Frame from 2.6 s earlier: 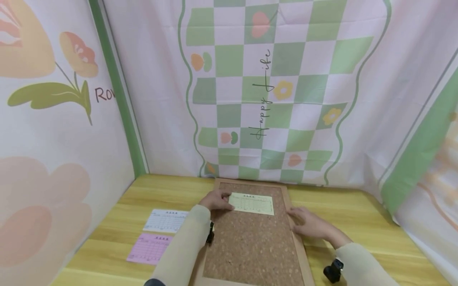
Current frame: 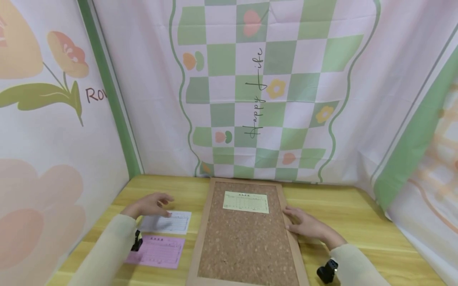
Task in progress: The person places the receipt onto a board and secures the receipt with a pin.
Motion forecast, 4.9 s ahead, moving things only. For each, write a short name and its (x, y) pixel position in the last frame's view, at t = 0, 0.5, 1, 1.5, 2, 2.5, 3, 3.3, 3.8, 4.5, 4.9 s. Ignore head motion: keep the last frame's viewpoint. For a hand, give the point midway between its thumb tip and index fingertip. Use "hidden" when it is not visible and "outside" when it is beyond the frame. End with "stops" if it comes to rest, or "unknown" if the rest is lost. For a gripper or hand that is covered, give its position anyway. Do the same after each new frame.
white paper receipt: (165, 222) (165, 222) (165, 222) (165, 222) (164, 221) (165, 220) (164, 219) (165, 219) (166, 218) (168, 213) (170, 211)
left hand: (181, 209) (164, 214) (161, 216) (161, 219) (162, 219) (161, 215) (159, 210) (159, 209) (161, 209) (163, 203) (165, 199)

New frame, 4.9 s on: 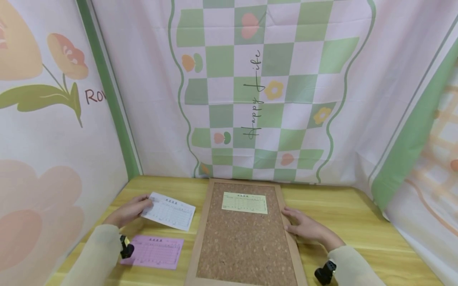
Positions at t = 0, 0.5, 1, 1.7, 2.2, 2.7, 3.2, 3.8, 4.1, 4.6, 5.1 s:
white paper receipt: (169, 211) (172, 208) (176, 205) (194, 206) (205, 207) (216, 208) (227, 209) (233, 212) (237, 213) (241, 213) (244, 217)
left hand: (164, 200) (165, 194) (169, 191) (188, 194) (199, 194) (210, 195) (221, 197) (225, 201) (226, 205) (228, 205) (228, 211)

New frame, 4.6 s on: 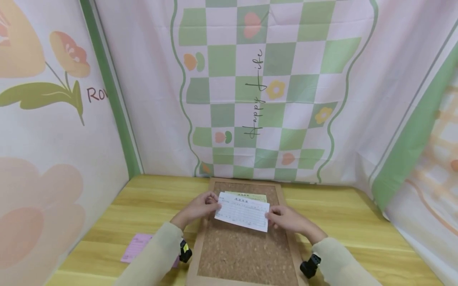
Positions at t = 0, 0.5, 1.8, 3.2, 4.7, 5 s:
white paper receipt: (242, 212) (245, 216) (245, 223) stops
left hand: (229, 204) (229, 210) (231, 219) stops
right hand: (276, 218) (279, 221) (280, 226) (280, 227) (292, 220) (303, 220)

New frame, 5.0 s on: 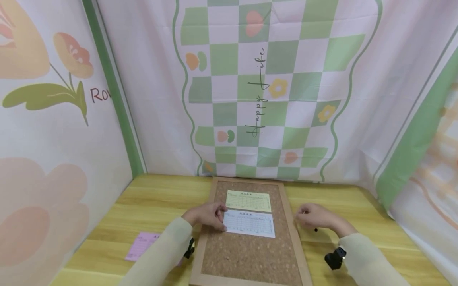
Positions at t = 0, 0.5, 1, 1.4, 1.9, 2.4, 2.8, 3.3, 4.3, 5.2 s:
black push pin: (316, 230) (316, 230) (314, 230) hidden hidden hidden hidden hidden (261, 213) (246, 212)
right hand: (306, 219) (321, 223) (325, 229) (326, 230) (325, 230) (326, 229) (320, 222) (304, 216) (271, 213) (256, 211)

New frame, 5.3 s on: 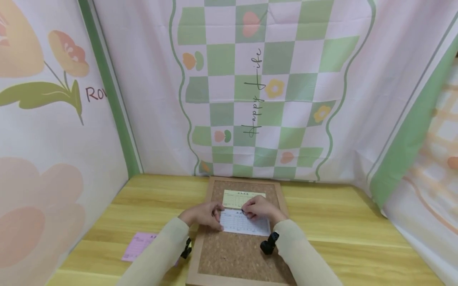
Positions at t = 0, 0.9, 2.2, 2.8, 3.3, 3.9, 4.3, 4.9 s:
right hand: (253, 209) (252, 211) (253, 212) (253, 212) (258, 212) (275, 213) (286, 211) (291, 214)

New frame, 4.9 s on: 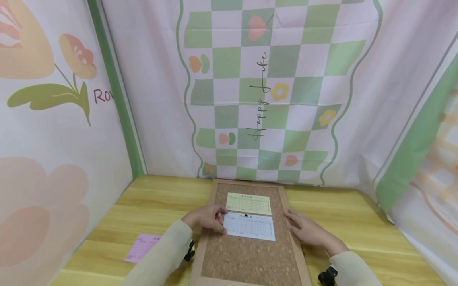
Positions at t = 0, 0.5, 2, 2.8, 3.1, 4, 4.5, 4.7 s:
pink paper receipt: (143, 247) (143, 247) (143, 247) (163, 251) (162, 252) (162, 250) stops
left hand: (236, 222) (235, 220) (171, 238) (163, 242) (162, 243) (166, 239) (165, 236) (165, 235)

